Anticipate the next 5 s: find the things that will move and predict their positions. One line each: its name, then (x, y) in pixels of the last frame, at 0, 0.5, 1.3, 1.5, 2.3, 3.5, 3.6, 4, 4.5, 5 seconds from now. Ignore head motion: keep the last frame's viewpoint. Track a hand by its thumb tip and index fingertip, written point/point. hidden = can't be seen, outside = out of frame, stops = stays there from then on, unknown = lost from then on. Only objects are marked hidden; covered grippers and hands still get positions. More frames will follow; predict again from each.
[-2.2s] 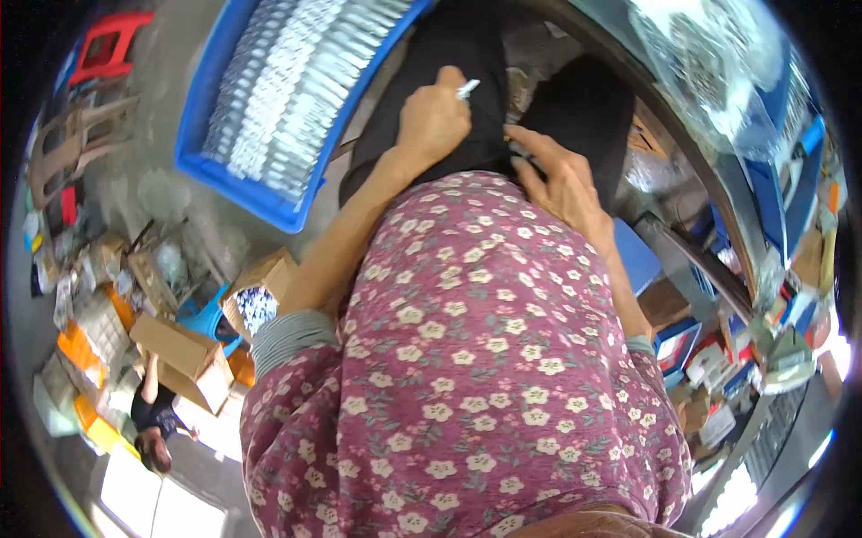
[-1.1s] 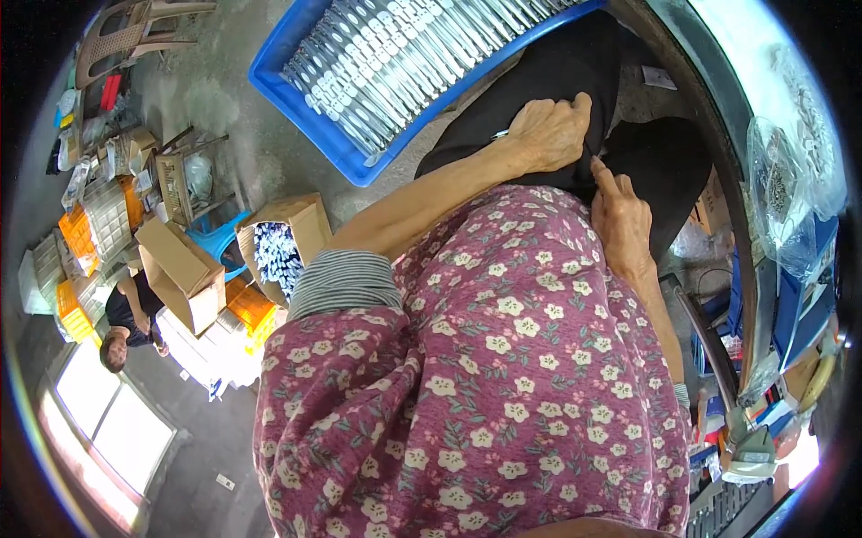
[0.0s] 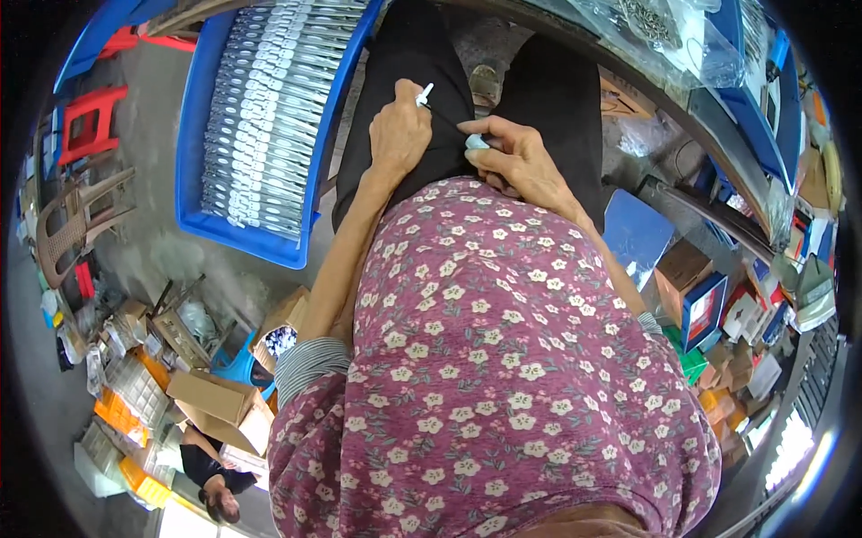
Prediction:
silver drawing compass: (411, 113) (412, 112) (413, 142) (415, 138) (415, 132) (414, 115) (415, 116) (411, 127) stops
left hand: (421, 104)/(413, 96) (422, 105)/(414, 97) (441, 123)/(432, 118) (439, 119)/(431, 117) (438, 114)/(431, 109) (425, 111)/(418, 99) (425, 112)/(418, 99) (427, 114)/(421, 104) (433, 119)/(429, 107) (437, 115)/(427, 104)
right hand: (474, 154)/(465, 133) (477, 152)/(467, 133) (485, 164)/(480, 149) (476, 155)/(470, 140) (481, 158)/(476, 139) (482, 154)/(470, 134) (483, 153)/(471, 133) (489, 163)/(477, 136) (487, 168)/(472, 141) (487, 161)/(479, 135)

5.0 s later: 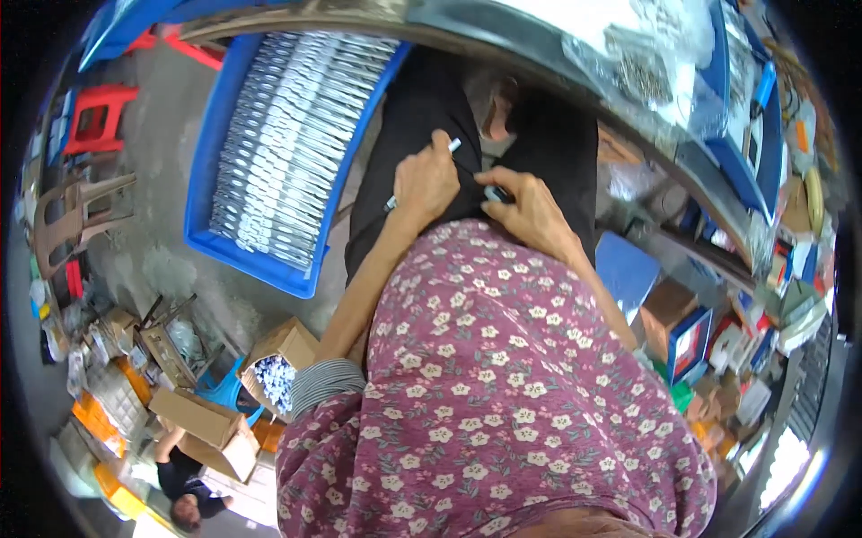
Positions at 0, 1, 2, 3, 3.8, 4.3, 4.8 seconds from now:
gray and black screwdriver: (492, 192) (538, 187) hidden (532, 185) (531, 185) (530, 192) (510, 179)
silver drawing compass: (423, 174) (328, 47) hidden hidden hidden hidden hidden
silver drawing compass: hidden hidden hidden hidden outside hidden (372, 105)
left hand: (447, 159)/(439, 149) (335, 34)/(332, 39) (356, 24)/(338, 19) (171, 17)/(161, 14) outside unknown
right hand: (493, 207)/(486, 182) (534, 190)/(532, 172) unknown

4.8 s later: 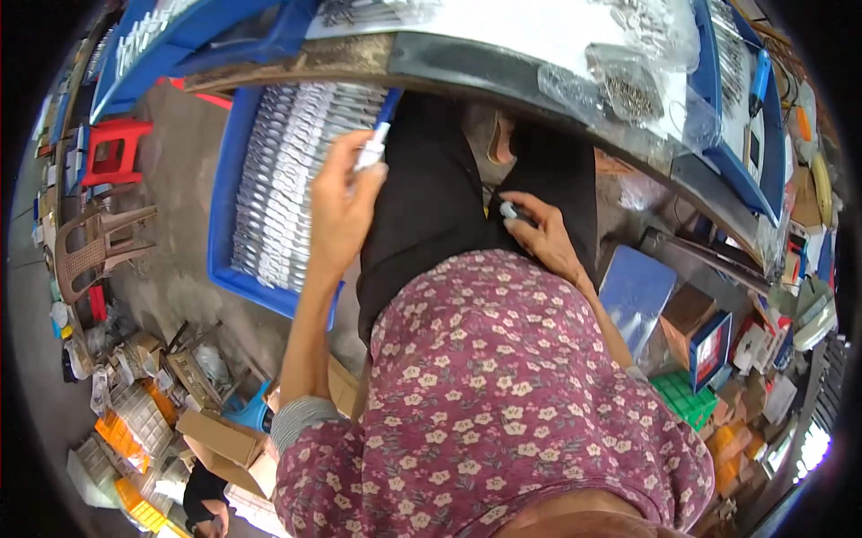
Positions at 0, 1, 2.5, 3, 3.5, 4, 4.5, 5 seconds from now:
gray and black screwdriver: (508, 210) (489, 219) (485, 215) (483, 213) (489, 207) (491, 219) (484, 220) (492, 218)
silver drawing compass: (366, 159) (430, 185) (434, 182) (430, 180) (422, 198) (428, 204) (427, 205) (427, 197)
left hand: (372, 164)/(369, 139) (434, 184)/(431, 176) (440, 181)/(434, 171) (436, 174)/(430, 173) (439, 180)/(434, 176) (448, 189)/(444, 187) stops
right hand: (512, 224)/(505, 202) (495, 233)/(487, 205) (484, 225)/(475, 209) (481, 225)/(474, 208) (493, 229)/(483, 204) (495, 240)/(485, 214) (481, 225)/(479, 209) (495, 216)/(484, 203)

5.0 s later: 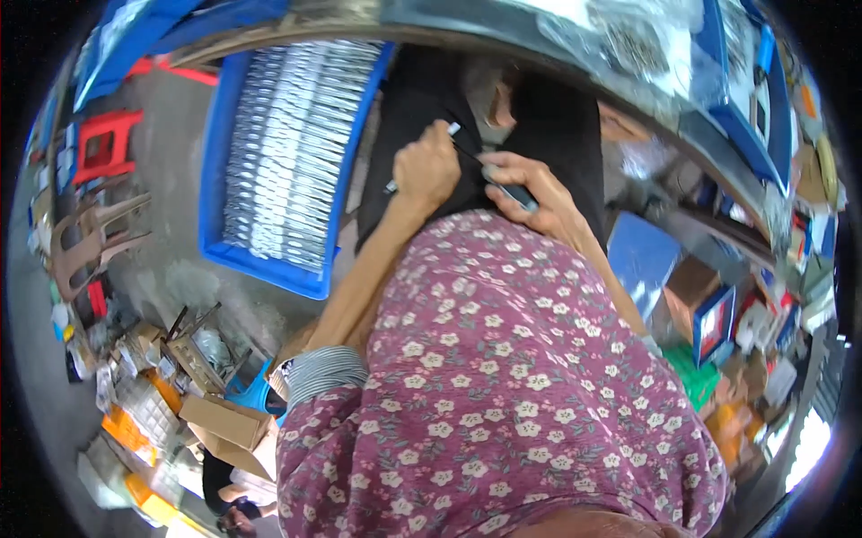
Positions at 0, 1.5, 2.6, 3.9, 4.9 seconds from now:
gray and black screwdriver: (493, 176) (547, 178) (556, 181) (540, 177) (537, 178)
silver drawing compass: (422, 157) (287, 98) hidden hidden hidden
left hand: (445, 142)/(439, 139) (285, 92)/(279, 95) (289, 26)/(292, 28) (227, 90)/(217, 87) (160, 1)/outside
right hand: (496, 173)/(484, 161) (548, 178)/(539, 162) (560, 178)/(551, 165) (543, 180)/(534, 163) (538, 179)/(530, 166)

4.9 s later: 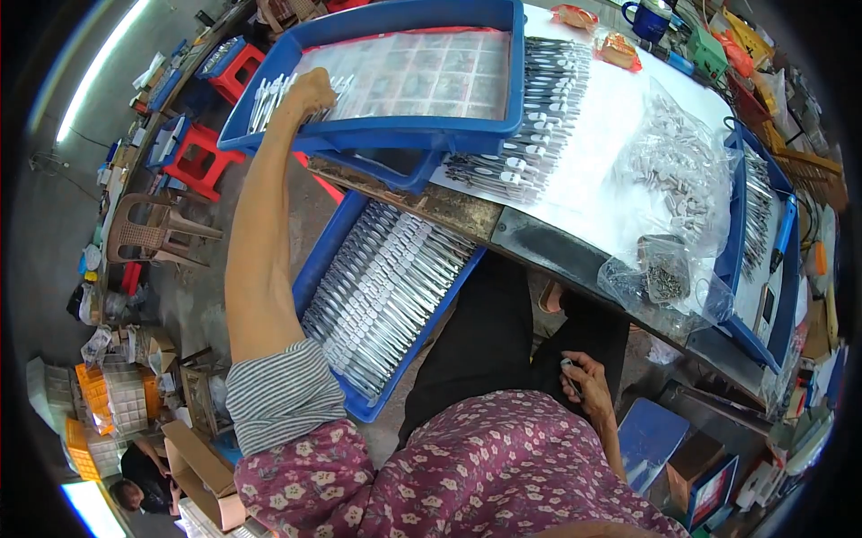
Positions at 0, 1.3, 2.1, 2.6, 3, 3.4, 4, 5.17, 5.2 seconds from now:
gray and black screwdriver: (567, 366) (563, 365) (542, 358) (538, 356) stops
silver drawing compass: hidden (347, 87) (490, 300) (493, 315) (493, 318) (496, 320) (492, 326) (496, 316) (496, 316)
left hand: (326, 99)/(322, 90) (345, 96)/(355, 81) (496, 309)/(502, 292) (500, 317)/(502, 308) (501, 319)/(501, 310) (501, 320)/(500, 311) (503, 323)/(498, 317) (501, 314)/(497, 309) (501, 314)/(497, 309)
right hand: (567, 368)/(564, 356) (564, 369)/(562, 357) (543, 370)/(542, 355) (537, 367)/(538, 348) (537, 366)/(537, 348) (541, 372)/(537, 349) (534, 376)/(531, 352) (532, 363)/(528, 350) (532, 362)/(528, 348)

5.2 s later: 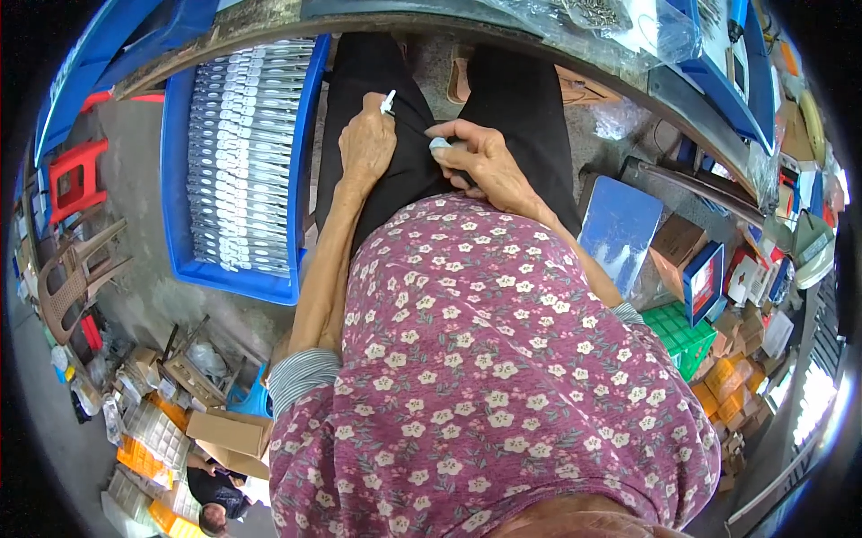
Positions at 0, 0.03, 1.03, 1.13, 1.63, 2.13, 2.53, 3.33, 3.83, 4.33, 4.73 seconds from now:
gray and black screwdriver: (439, 144) (438, 143) (454, 149) (454, 151) (445, 150) (451, 143) (466, 160) (509, 149) stops
silver drawing compass: (380, 117) (380, 117) (383, 145) (385, 147) (383, 146) (381, 138) (373, 138) (251, 70) (263, 67) hidden hidden
left hand: (384, 112)/(378, 109) (384, 112)/(378, 109) (405, 128)/(398, 124) (407, 129)/(400, 125) (404, 127)/(399, 125) (401, 118)/(395, 117) (387, 113)/(381, 110) (253, 56)/(247, 64) (258, 48)/(259, 51) (274, 38)/(274, 45) (249, 62)/(237, 61)
right hand: (441, 152)/(432, 140) (440, 151)/(430, 138) (465, 175)/(445, 141) (464, 178)/(445, 144) (438, 161)/(438, 149) (452, 130)/(443, 136) (468, 147)/(454, 140) (510, 144)/(501, 133) stops

